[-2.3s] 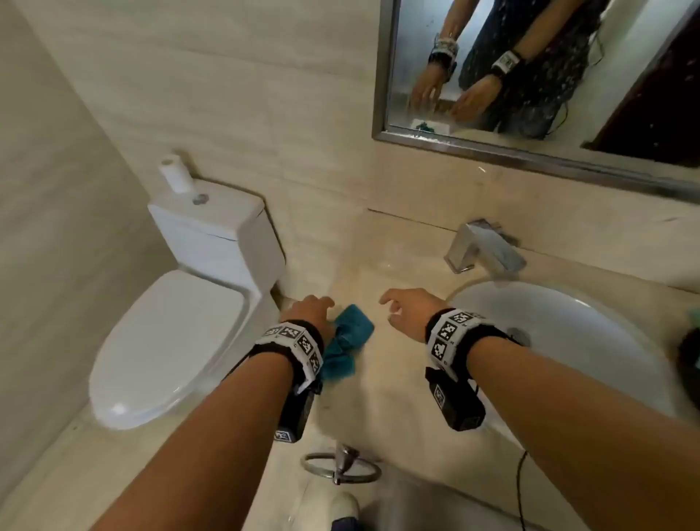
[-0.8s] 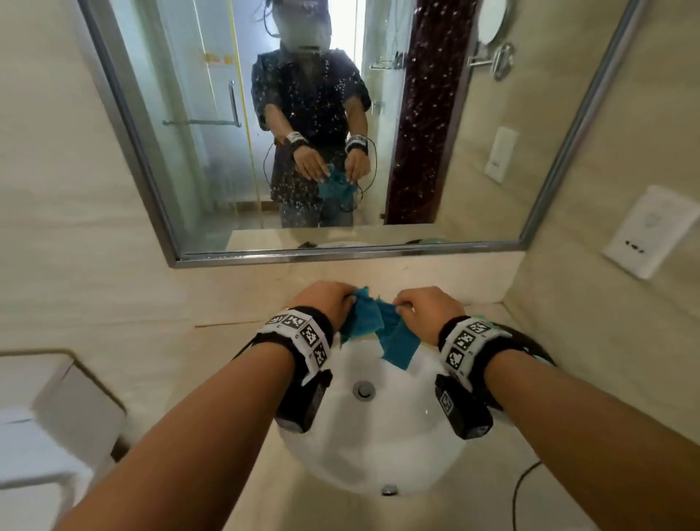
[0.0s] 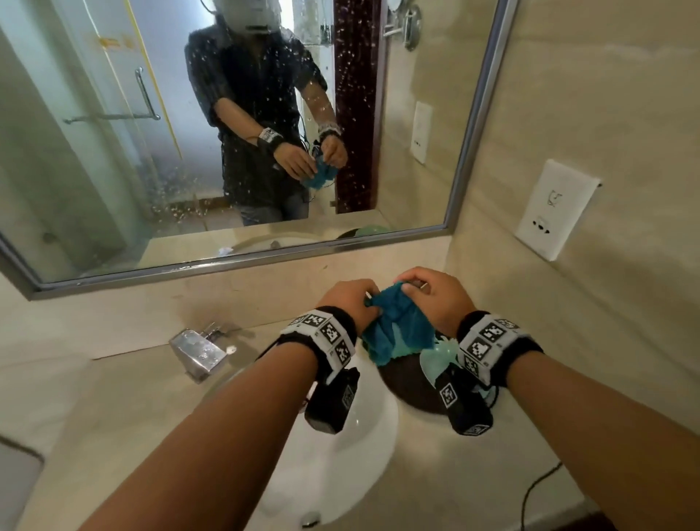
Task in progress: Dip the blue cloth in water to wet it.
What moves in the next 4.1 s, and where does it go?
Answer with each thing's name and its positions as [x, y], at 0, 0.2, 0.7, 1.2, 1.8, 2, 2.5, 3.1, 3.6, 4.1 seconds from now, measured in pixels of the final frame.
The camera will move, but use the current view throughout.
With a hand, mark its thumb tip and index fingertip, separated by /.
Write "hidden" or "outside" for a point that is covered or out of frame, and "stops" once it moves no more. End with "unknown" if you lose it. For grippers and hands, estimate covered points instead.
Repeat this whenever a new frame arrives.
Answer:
blue cloth: [397, 321] [398, 312] [414, 312] [468, 341] [482, 353] [481, 349] [482, 309] [431, 317] [410, 327] [440, 313]
light green apple-shaped dish: [440, 360] [440, 360] [440, 360] [440, 360] [455, 369] [452, 370] [431, 344] [407, 324] [404, 326] [414, 328]
left hand: [378, 307]/[377, 298] [385, 292]/[386, 289] [406, 303]/[408, 291] [424, 353]/[419, 336] [428, 376]/[418, 360] [424, 376]/[416, 360] [401, 352]/[396, 336] [377, 333]/[376, 318] stops
right hand: [404, 287]/[394, 285] [417, 298]/[412, 289] [417, 311]/[418, 291] [469, 331]/[460, 321] [481, 352]/[475, 339] [477, 355]/[479, 334] [485, 304]/[482, 292] [433, 321]/[426, 310] [413, 330]/[401, 322] [437, 306]/[433, 296]

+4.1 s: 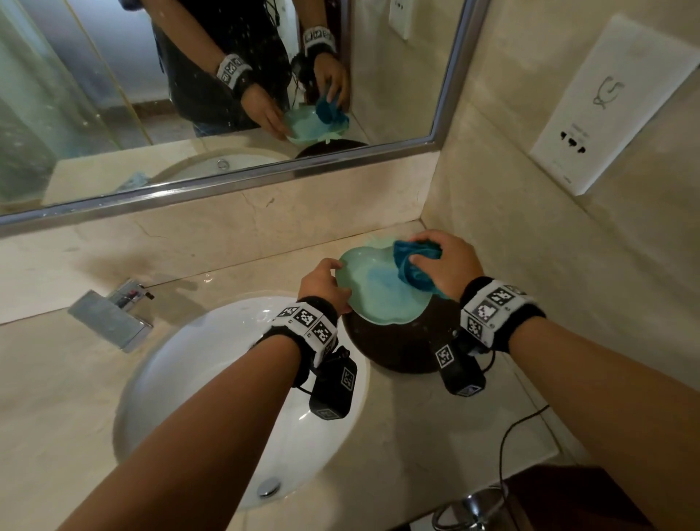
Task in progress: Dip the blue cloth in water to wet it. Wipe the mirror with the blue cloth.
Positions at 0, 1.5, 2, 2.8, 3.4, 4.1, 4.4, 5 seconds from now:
blue cloth: [417, 266] [451, 272] [269, 237] outside outside hidden hidden hidden
light green apple-shaped dish: [384, 285] [435, 329] [435, 329] hidden hidden hidden hidden hidden
left hand: [344, 292]/[343, 267] [388, 290]/[376, 264] [245, 217]/[246, 209] outside unknown
right hand: [414, 256]/[409, 242] [445, 258]/[446, 243] [258, 236]/[262, 214] outside unknown

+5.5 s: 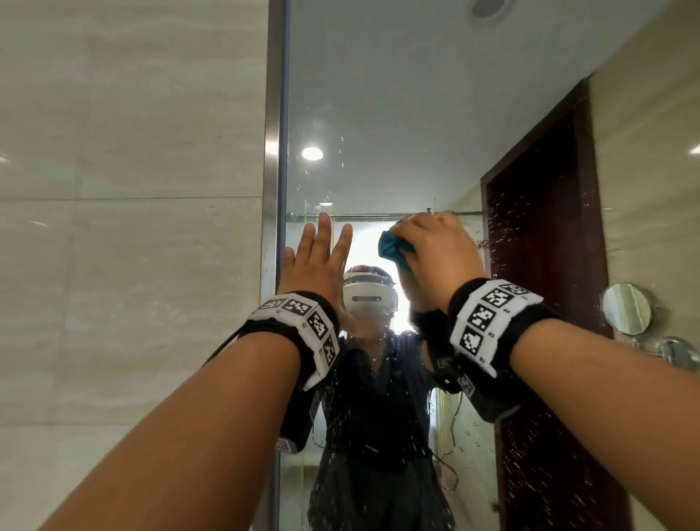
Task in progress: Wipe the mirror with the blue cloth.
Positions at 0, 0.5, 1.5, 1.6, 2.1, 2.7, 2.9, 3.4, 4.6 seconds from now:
blue cloth: [395, 247] [393, 264] [398, 244] [410, 215] [413, 209] [412, 251] [388, 300] [379, 317] [424, 345]
left hand: [363, 332]/[347, 224] [361, 332]/[347, 223] [362, 333]/[347, 224] [361, 331]/[346, 224] [361, 332]/[346, 224] [363, 333]/[346, 224] [363, 332]/[346, 223] [364, 331]/[346, 222] [377, 346]/[360, 235]
right hand: [402, 250]/[393, 232] [386, 282]/[381, 256] [399, 259]/[390, 231] [413, 222]/[408, 201] [428, 211]/[407, 186] [424, 264]/[404, 238] [399, 319]/[373, 292] [397, 354]/[367, 320] [439, 357]/[409, 330]

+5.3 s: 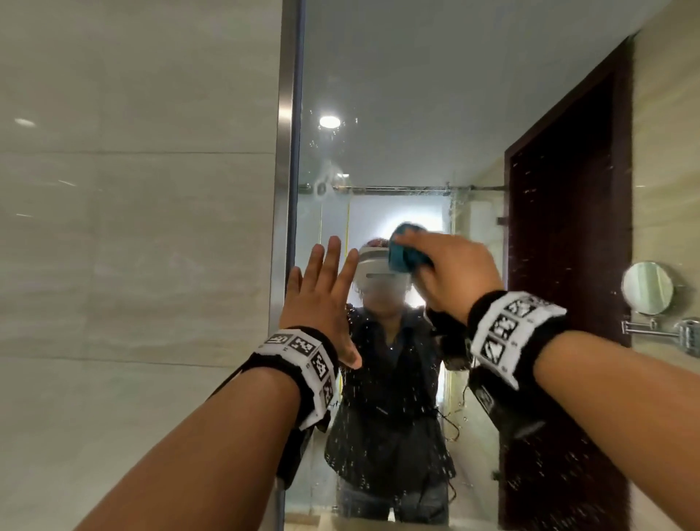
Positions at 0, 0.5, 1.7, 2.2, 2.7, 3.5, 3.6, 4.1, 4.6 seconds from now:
blue cloth: [406, 249] [374, 315] [463, 258] [449, 300] [419, 351] [421, 240] [421, 241] [405, 363] [372, 394]
left hand: [360, 361]/[351, 248] [361, 362]/[350, 249] [364, 365]/[351, 248] [365, 367]/[351, 249] [364, 367]/[350, 249] [365, 366]/[349, 251] [364, 365]/[349, 250] [360, 413]/[354, 299] [352, 429]/[351, 314]
right hand: [417, 258]/[392, 230] [401, 342]/[369, 319] [475, 279]/[458, 249] [449, 326]/[435, 295] [425, 377]/[406, 352] [421, 264]/[408, 233] [422, 263]/[410, 236] [425, 401]/[391, 363] [389, 425]/[365, 405]

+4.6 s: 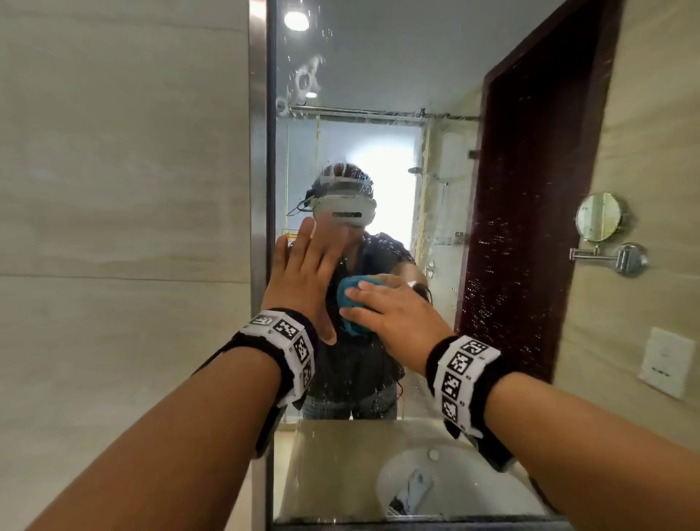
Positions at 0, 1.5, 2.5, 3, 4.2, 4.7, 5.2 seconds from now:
blue cloth: [357, 304] [432, 227] [413, 333] [419, 305] [363, 337] [371, 322] [394, 393]
left hand: [337, 336]/[338, 226] [336, 340]/[338, 228] [336, 333]/[338, 228] [347, 388]/[347, 289] [338, 398]/[340, 296] stops
right hand: [372, 330]/[349, 314] [440, 249]/[425, 215] [411, 369]/[402, 341] [427, 321]/[416, 295] [359, 348]/[342, 333] [381, 333]/[366, 309] [397, 413]/[390, 400]

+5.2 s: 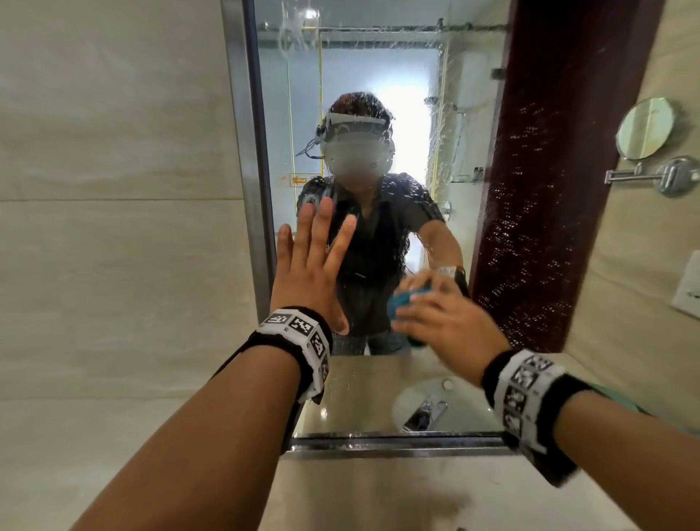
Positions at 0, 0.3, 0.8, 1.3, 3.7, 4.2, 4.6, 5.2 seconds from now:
blue cloth: [407, 313] [441, 251] [455, 273] [411, 372] [442, 287] [449, 219] [499, 59] [486, 44]
left hand: [350, 320]/[345, 213] [352, 324]/[344, 215] [353, 313]/[345, 220] [335, 385]/[345, 287] [406, 275]/[418, 157] [431, 222]/[434, 100] [429, 163]/outside [432, 170]/outside
right hand: [411, 333]/[403, 320] [449, 276]/[432, 247] [471, 303]/[450, 272] [420, 387]/[399, 382] [463, 306]/[438, 295] [470, 257]/[449, 222] [511, 83]/[494, 34] [499, 70]/[478, 23]

